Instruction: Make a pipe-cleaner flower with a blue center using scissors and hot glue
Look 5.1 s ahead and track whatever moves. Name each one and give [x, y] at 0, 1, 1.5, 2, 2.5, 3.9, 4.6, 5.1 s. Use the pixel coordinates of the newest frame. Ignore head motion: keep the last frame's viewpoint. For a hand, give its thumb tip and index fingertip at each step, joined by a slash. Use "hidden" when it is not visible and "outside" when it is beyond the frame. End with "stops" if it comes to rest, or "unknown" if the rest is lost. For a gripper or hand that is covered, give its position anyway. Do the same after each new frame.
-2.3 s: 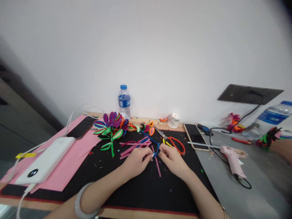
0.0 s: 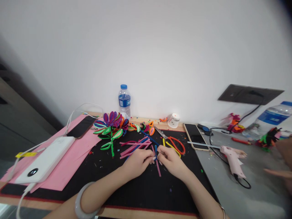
left hand: [153, 157]/[155, 163] [154, 151]/[158, 154] [155, 153]/[154, 154] [156, 154]/[156, 153] [154, 150]/[151, 147] [155, 153]/[154, 153] [154, 152]/[154, 148] [154, 152]/[153, 150]
right hand: [160, 155]/[163, 159] [160, 148]/[163, 154] [159, 148]/[162, 154] [160, 147]/[163, 153] [161, 147]/[162, 153] [159, 149]/[161, 155] stops

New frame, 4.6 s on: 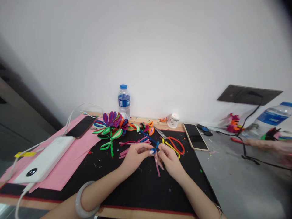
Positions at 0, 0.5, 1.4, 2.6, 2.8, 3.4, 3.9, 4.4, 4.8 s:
left hand: [154, 153]/[154, 149] [154, 153]/[153, 150] [152, 153]/[152, 149] [154, 155]/[154, 148] [154, 156]/[154, 148] [153, 156]/[152, 152] [153, 157]/[151, 154] stops

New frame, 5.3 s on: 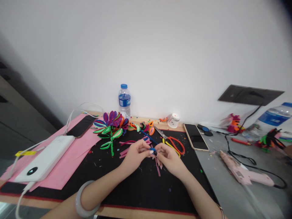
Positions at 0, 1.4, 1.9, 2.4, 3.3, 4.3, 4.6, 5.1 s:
left hand: [153, 152]/[148, 150] [149, 144]/[152, 146] [152, 151]/[152, 159] [152, 149]/[149, 158] [152, 151]/[150, 158] [153, 148]/[154, 147] [153, 151]/[155, 149] [152, 151]/[152, 145]
right hand: [156, 154]/[155, 153] [158, 155]/[158, 154] [157, 153]/[158, 153] [157, 151]/[158, 152] [158, 150]/[158, 151] [159, 147]/[159, 146] [158, 150]/[158, 149] [161, 147]/[161, 154]

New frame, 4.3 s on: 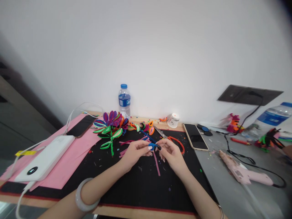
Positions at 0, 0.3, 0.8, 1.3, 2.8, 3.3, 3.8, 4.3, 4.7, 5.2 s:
blue pipe cleaner: [153, 147] [154, 148] [154, 148] [155, 152] [151, 144] stops
pink hot glue gun: [240, 173] [240, 173] [240, 173] [240, 173] hidden [178, 145] [172, 150] [172, 151] stops
left hand: [152, 148]/[153, 147] [153, 151]/[154, 149] [152, 150]/[151, 145] [154, 154]/[153, 156] [149, 146]/[149, 144] stops
right hand: [159, 147]/[158, 145] [157, 149]/[158, 149] [160, 147]/[161, 153] [161, 147]/[166, 154] unknown

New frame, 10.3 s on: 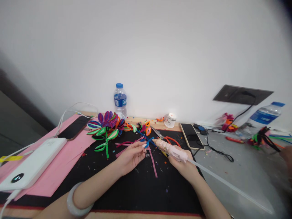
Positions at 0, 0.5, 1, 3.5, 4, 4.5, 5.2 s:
blue pipe cleaner: [148, 144] [148, 143] [148, 143] [148, 145] [153, 155] [154, 164] [153, 161]
pink hot glue gun: [173, 151] [174, 151] [172, 151] [236, 148] [228, 150] [236, 155] [236, 155]
left hand: [144, 147]/[144, 143] [144, 147]/[144, 143] [144, 147]/[144, 143] [145, 150]/[146, 145] [151, 156]/[150, 154] [153, 164]/[154, 162] [152, 161]/[152, 159]
right hand: [170, 156]/[173, 159] [171, 156]/[172, 158] [170, 157]/[173, 159] [228, 154]/[235, 154] [232, 143]/[230, 143] [160, 154]/[166, 162] [164, 151]/[166, 156]

